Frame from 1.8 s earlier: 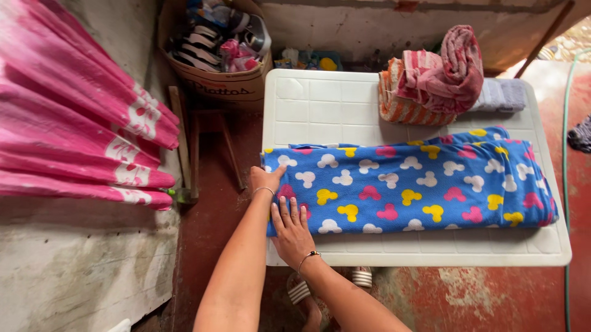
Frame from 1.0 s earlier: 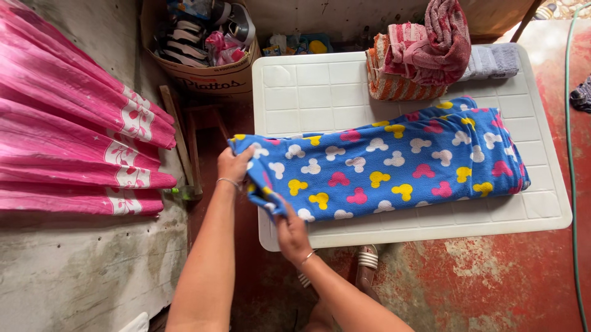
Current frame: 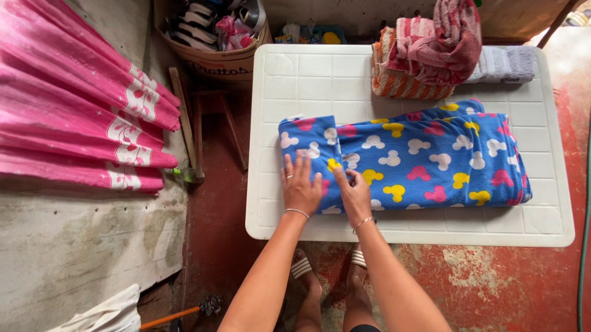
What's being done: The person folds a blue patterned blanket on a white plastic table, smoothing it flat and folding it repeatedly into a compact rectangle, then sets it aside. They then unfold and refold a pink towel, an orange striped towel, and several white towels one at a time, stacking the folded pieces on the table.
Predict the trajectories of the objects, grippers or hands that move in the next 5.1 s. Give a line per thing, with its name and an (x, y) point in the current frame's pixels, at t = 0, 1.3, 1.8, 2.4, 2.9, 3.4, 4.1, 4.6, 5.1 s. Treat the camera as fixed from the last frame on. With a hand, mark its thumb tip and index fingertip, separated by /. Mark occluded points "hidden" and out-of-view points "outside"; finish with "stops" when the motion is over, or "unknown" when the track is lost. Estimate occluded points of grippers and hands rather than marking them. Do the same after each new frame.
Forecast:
blue patterned blanket: (404, 161) (403, 155) (397, 153) (395, 150) (398, 155) (404, 161) (401, 166) (386, 166) (402, 162)
left hand: (318, 173)/(307, 153) (323, 187)/(311, 157) (332, 189)/(309, 155) (333, 190)/(313, 161) (331, 193)/(307, 158) (330, 191)/(303, 161) (313, 197)/(295, 197) (302, 202)/(283, 195) (353, 212)/(338, 181)
right hand: (336, 171)/(344, 171) (305, 153)/(302, 129) (308, 142)/(315, 118) (284, 156)/(284, 129) (313, 141)/(320, 106) (298, 161)/(303, 127) (273, 166)/(301, 128) (283, 153)/(292, 121) (355, 143)/(347, 119)

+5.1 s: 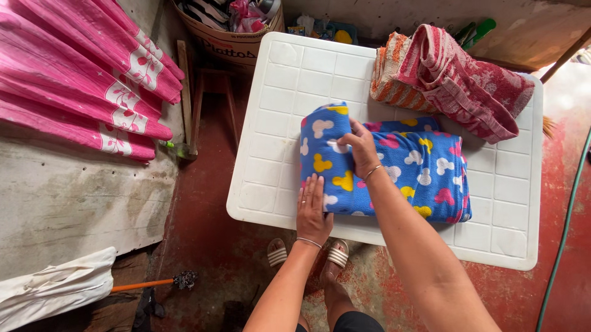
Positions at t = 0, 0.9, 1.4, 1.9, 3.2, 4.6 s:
blue patterned blanket: (383, 166) (389, 171) (389, 170) (386, 167) (364, 180) (377, 177)
left hand: (329, 208)/(318, 176) (345, 221)/(344, 182) (342, 214)/(339, 185) (329, 193)/(298, 182) (364, 217)/(342, 176) (368, 184)/(329, 170)
right hand: (342, 141)/(338, 116) (322, 154)/(327, 128) (324, 152)/(332, 127) (320, 160)/(336, 135) (360, 167)/(349, 162) (394, 170)/(403, 173)

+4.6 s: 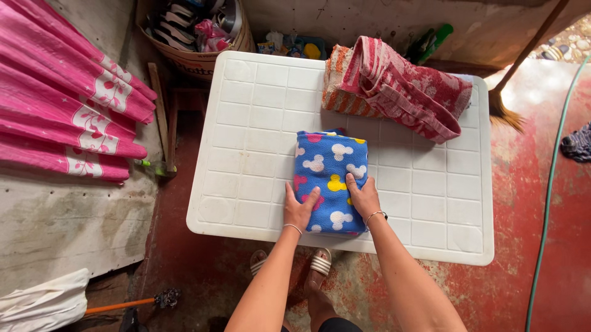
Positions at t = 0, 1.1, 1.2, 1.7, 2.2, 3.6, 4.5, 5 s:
blue patterned blanket: (331, 182) (257, 105) (252, 96) (241, 82) (240, 81) (245, 88) stops
pink patterned towel: (406, 89) (406, 89) (406, 89) (406, 89) (406, 89) (401, 92) (362, 130) (313, 145)
left hand: (321, 189)/(286, 178) (241, 108)/(229, 103) (236, 100)/(224, 94) (248, 94)/(227, 71) (263, 110)/(239, 81) (278, 115)/(271, 84) (340, 101)/(338, 107) (286, 135)/(289, 136)
right hand: (348, 174)/(360, 177) (273, 97)/(281, 106) (269, 89)/(277, 98) (255, 80)/(281, 79) (223, 76)/(224, 57) (332, 91)/(346, 52) (362, 137)/(358, 111) (332, 170)/(329, 147)

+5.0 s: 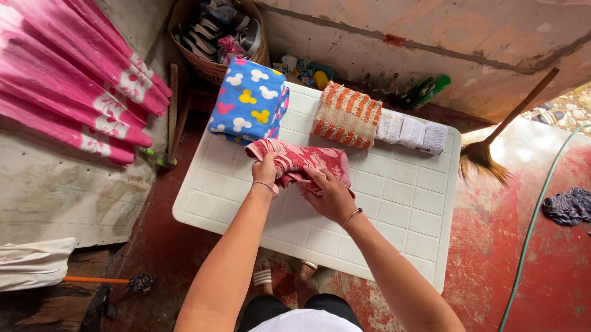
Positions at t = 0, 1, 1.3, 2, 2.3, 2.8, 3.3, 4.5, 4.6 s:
pink patterned towel: (300, 164) (249, 176) (267, 185) (296, 204) (298, 196) (299, 196) (335, 204) (288, 216) (281, 217)
left hand: (275, 151)/(279, 153) (238, 150)/(251, 151) (238, 155)/(246, 154) (307, 144)/(297, 158) (305, 141)/(301, 154) (244, 184)/(247, 177) (246, 203)/(242, 197) (268, 180)/(276, 174) (261, 178)/(270, 173)
right hand: (307, 191)/(308, 169) (262, 185)/(264, 156) (311, 167)/(306, 161) (388, 170)/(383, 165) (315, 205)/(328, 175) (381, 158)/(370, 160) (413, 133)/(395, 137) (357, 179)/(353, 186) (339, 194)/(346, 178)

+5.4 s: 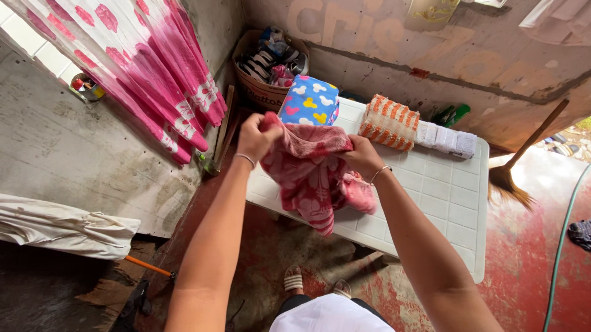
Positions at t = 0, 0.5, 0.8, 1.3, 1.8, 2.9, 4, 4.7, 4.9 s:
pink patterned towel: (314, 171) (305, 136) (303, 144) (300, 166) (296, 169) stops
orange striped towel: (390, 123) (390, 123) (390, 123) (390, 123) (390, 123) (391, 118) (390, 134) (427, 159) (436, 161)
left hand: (280, 130)/(274, 123) (300, 163)/(272, 133) (272, 148)/(262, 130) (282, 171)/(274, 138) (315, 185)/(317, 155) (382, 154)/(373, 125) (377, 163)/(369, 135) (400, 183)/(385, 147) (426, 176)/(401, 131)
right hand: (333, 152)/(332, 147) (314, 94)/(308, 89) (330, 113)/(326, 108) (335, 150)/(336, 148) (350, 162)/(355, 157) (401, 137)/(405, 129) (393, 155)/(397, 155) (451, 113)/(457, 119) (472, 98)/(476, 105)

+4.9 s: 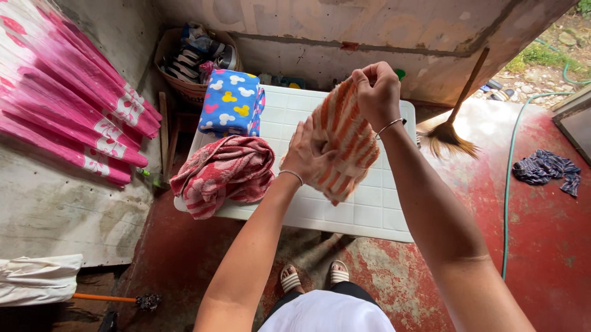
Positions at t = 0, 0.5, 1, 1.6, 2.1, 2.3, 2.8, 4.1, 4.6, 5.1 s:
orange striped towel: (340, 140) (345, 137) (323, 144) (343, 147) (348, 148) (339, 161) (326, 155) (307, 152) (277, 170) (232, 130)
left hand: (337, 156)/(306, 116) (338, 103)/(338, 94) (303, 99)/(306, 89) (284, 121)/(280, 107) (348, 116)/(340, 119) (339, 111)/(320, 127) (302, 114)/(289, 126) (294, 89)/(293, 91) (229, 127)/(222, 135) (216, 137)/(198, 127)
right hand: (356, 70)/(363, 77) (369, 85)/(363, 84) (341, 164)/(345, 154) (401, 72)/(394, 50) (365, 81)/(361, 68) (346, 141)/(353, 104) (361, 115)/(354, 121) (318, 187)/(315, 152) (321, 140)/(312, 135) (245, 63)/(229, 62)

